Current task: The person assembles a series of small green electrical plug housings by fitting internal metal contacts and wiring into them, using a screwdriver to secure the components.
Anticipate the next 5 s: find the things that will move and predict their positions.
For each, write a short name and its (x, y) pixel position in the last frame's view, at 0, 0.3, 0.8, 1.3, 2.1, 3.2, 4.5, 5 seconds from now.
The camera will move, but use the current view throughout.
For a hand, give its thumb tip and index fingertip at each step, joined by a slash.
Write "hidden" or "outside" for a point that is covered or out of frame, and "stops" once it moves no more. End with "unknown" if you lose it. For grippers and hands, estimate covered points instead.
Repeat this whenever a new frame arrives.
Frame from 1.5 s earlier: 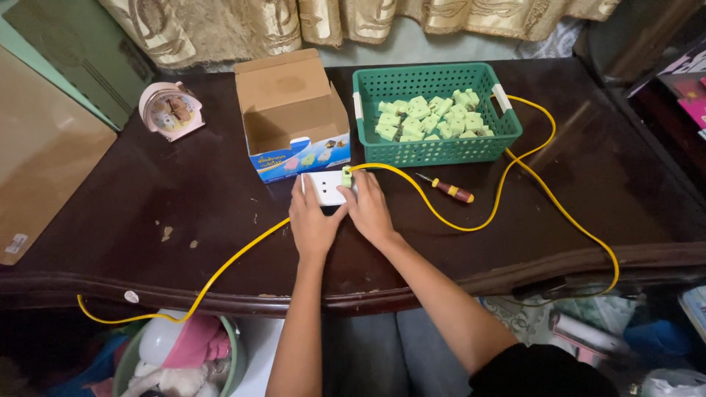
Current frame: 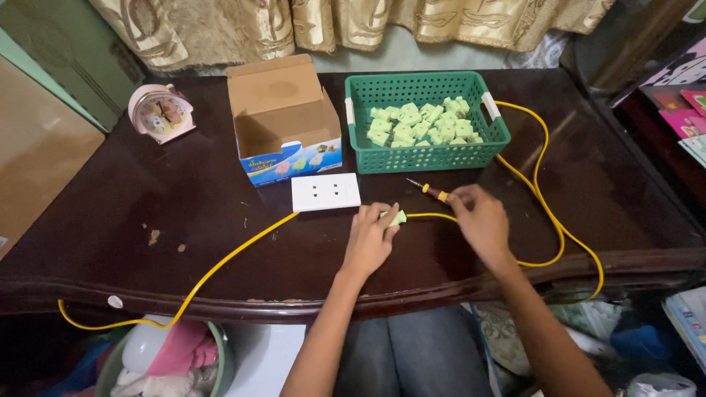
red and yellow screwdriver: (440, 195) (440, 191) (408, 195) (399, 195) (395, 200) stops
left hand: (399, 228)/(400, 206) (398, 228)/(398, 206) (398, 233)/(393, 216) stops
right hand: (452, 198)/(456, 196) (443, 196)/(452, 190) (410, 189)/(414, 180) (405, 188)/(394, 172) (393, 191)/(397, 185) (399, 186)/(390, 177) (394, 190)/(405, 185) (390, 195)/(402, 180)

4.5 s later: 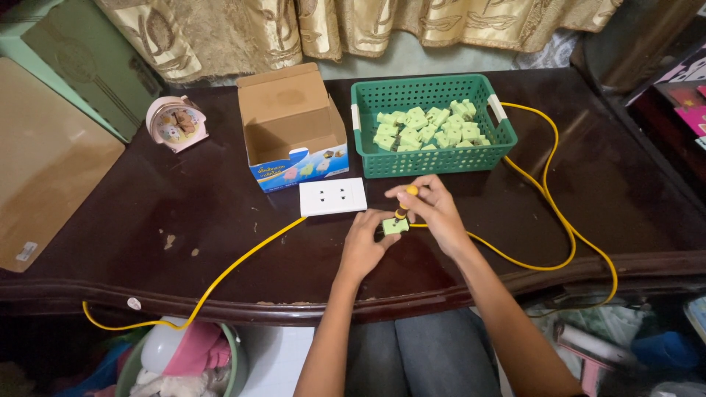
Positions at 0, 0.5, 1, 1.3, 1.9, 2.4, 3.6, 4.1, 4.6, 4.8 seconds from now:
green plug housing: (395, 226) (394, 226) (391, 227) (392, 226) (391, 225) (394, 226) (385, 233) (386, 235) (393, 252) (392, 251)
left hand: (400, 238)/(395, 218) (400, 238)/(394, 219) (399, 238)/(392, 217) (400, 238)/(392, 216) (398, 238)/(392, 216) (399, 237)/(389, 210) (392, 245)/(377, 213) (393, 248)/(380, 216) (400, 269)/(376, 214) (407, 263)/(375, 213)
right hand: (400, 194)/(410, 188) (396, 199)/(408, 184) (410, 182)/(394, 175) (399, 192)/(409, 184) (398, 190)/(399, 184) (410, 180)/(408, 173) (418, 187)/(414, 185) (420, 186)/(416, 187) (418, 188)/(415, 191) (426, 185)/(422, 187)

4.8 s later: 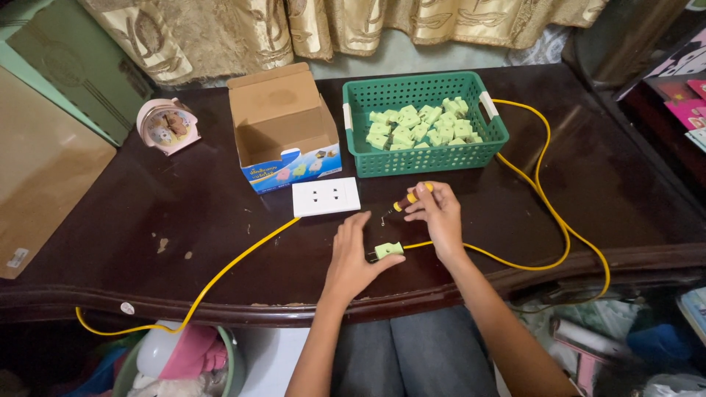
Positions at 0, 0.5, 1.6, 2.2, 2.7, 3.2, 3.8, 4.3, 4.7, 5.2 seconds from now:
green plug housing: (388, 250) (388, 246) (382, 238) stops
red and yellow screwdriver: (408, 200) (423, 190) (438, 197) stops
left hand: (404, 263)/(370, 212) (405, 243)/(380, 214) (385, 248)/(374, 234) (383, 238)/(383, 217) (396, 260)/(378, 210) (374, 231)/(374, 223) (375, 233)/(377, 227) (376, 237)/(379, 230) stops
right hand: (421, 184)/(418, 186) (436, 182)/(436, 180) (402, 242)/(405, 239) (403, 240)/(407, 241) (403, 236)/(406, 237) (410, 226)/(412, 225) (408, 228)/(408, 227) (409, 227)/(411, 225) (404, 232)/(406, 229) (404, 233)/(403, 231)

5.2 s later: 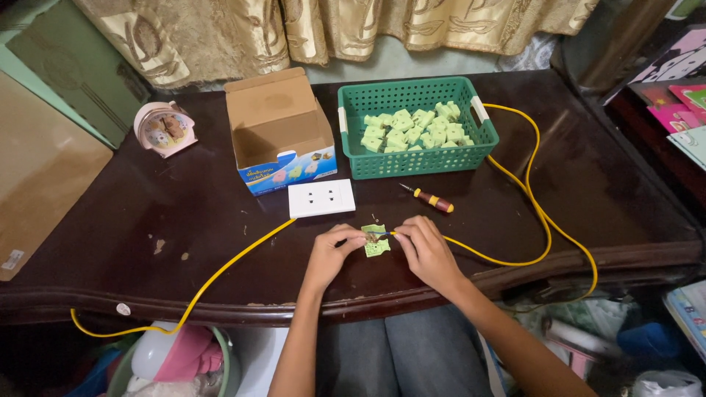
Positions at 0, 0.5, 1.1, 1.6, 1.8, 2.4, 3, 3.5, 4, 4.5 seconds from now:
red and yellow screwdriver: (430, 198) (430, 198) (425, 195) (397, 232) (397, 233) (397, 231) (400, 231) (400, 231) (396, 226) (400, 235)
small metal plug contact: (371, 236) (369, 231) (352, 227) (354, 211) (365, 212) (369, 214) (372, 218) stops
left hand: (366, 240)/(370, 237) (365, 236)/(370, 233) (346, 226)/(347, 227) (349, 218)/(350, 212) (363, 220)/(359, 210) (369, 223)/(365, 212) (373, 226)/(371, 216) stops
right hand: (396, 235)/(396, 233) (398, 231)/(396, 230) (419, 204)/(426, 201) (388, 236)/(396, 225) (388, 237)/(395, 228) (387, 234)/(394, 225) (386, 236)/(395, 208) (389, 235)/(401, 227) (392, 227)/(392, 220) (391, 236)/(402, 227)

